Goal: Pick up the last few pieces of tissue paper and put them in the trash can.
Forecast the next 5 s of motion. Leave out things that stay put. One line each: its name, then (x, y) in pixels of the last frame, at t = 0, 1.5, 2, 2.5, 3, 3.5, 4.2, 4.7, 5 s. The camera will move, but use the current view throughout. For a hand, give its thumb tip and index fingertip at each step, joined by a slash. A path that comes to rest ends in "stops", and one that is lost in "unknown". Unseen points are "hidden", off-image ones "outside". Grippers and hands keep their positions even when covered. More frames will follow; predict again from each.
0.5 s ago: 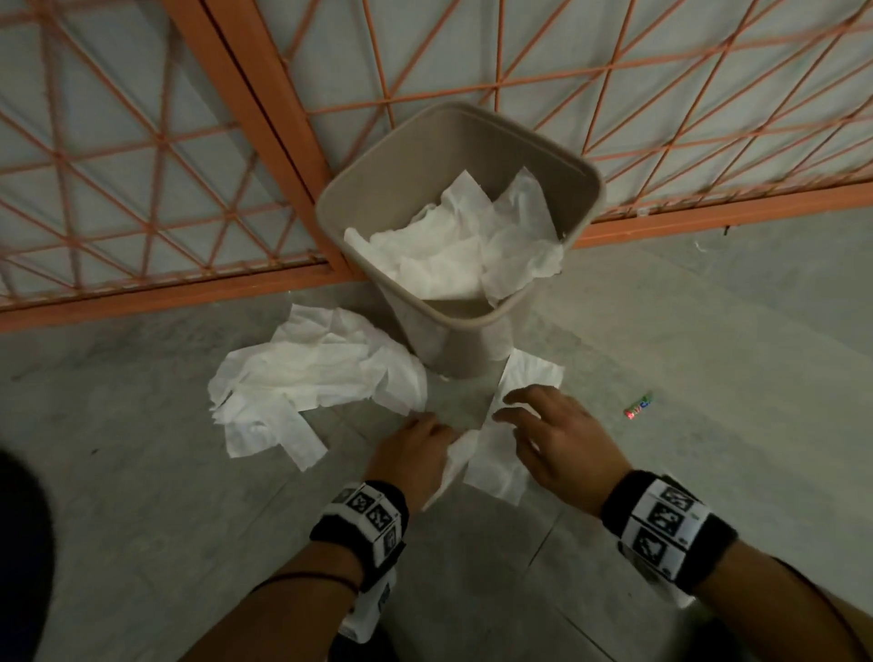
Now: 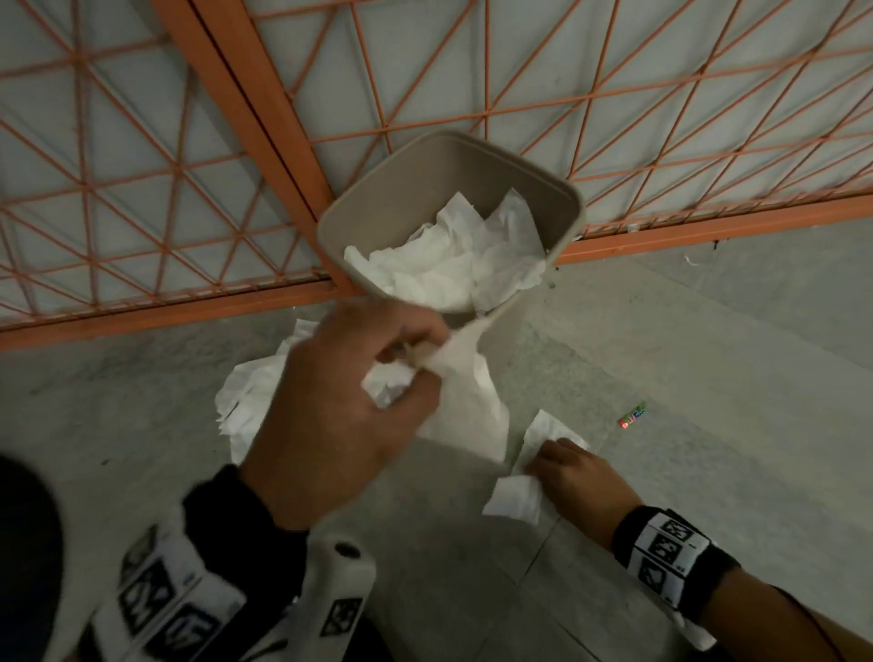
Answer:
white tissue sheet: (461, 393) (437, 237) (437, 237) (437, 237) hidden hidden hidden hidden hidden
bunch of crumpled white tissues: (280, 369) (280, 369) (319, 386) (331, 431) (459, 166) (460, 250) (486, 240) stops
torn white tissue: hidden hidden hidden hidden hidden hidden (280, 394) (280, 394) (298, 397)
left hand: (443, 380)/(448, 347) (268, 401)/(279, 358) (239, 404)/(249, 395) (211, 402)/(227, 361) (347, 32)/outside (412, 260)/(451, 248) (252, 439)/(251, 397) (234, 440)/(247, 442) (236, 445)/(240, 426)
right hand: (544, 492)/(532, 484) (312, 424)/(292, 411) (397, 409)/(375, 393) (388, 453)/(365, 455) (483, 148)/(454, 135) (464, 233)/(448, 228) (302, 414)/(291, 409) (362, 415)/(346, 394) (382, 431)/(366, 423)

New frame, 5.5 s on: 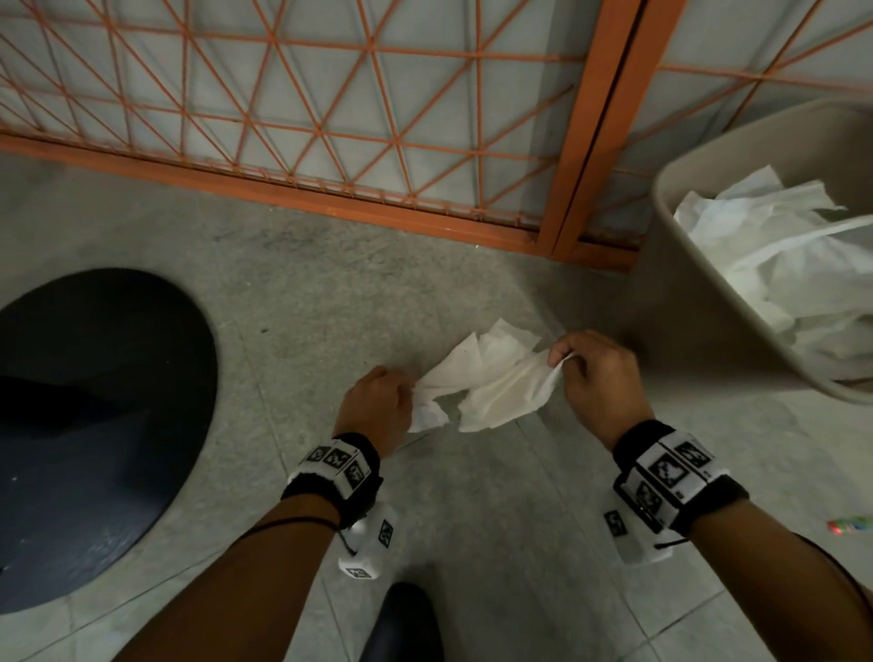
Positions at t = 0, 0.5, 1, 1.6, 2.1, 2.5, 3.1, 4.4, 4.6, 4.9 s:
small crumpled white tissue: (439, 385) (369, 412) (770, 266) (867, 254) (769, 214) (769, 214) (769, 214) hidden hidden hidden
torn white tissue: (513, 389) (538, 433) (666, 540) hidden outside outside outside hidden hidden hidden
flat folded white tissue: hidden (455, 368) (455, 368) (455, 368) (455, 368) (455, 368) (446, 370) (819, 244) (786, 241) (736, 269)
creased L-shaped white tissue: hidden hidden hidden (656, 501) (656, 501) (656, 501) (641, 497) (750, 278) stops
left hand: (403, 383)/(409, 385) (332, 396)/(323, 410) (786, 244)/(813, 230) outside (390, 432)/(387, 401) (387, 431)/(388, 431) (482, 404)/(481, 396) outside outside (787, 327)/(798, 312)
right hand: (579, 365)/(554, 366) (571, 407)/(559, 390) (717, 499)/(701, 494) unknown

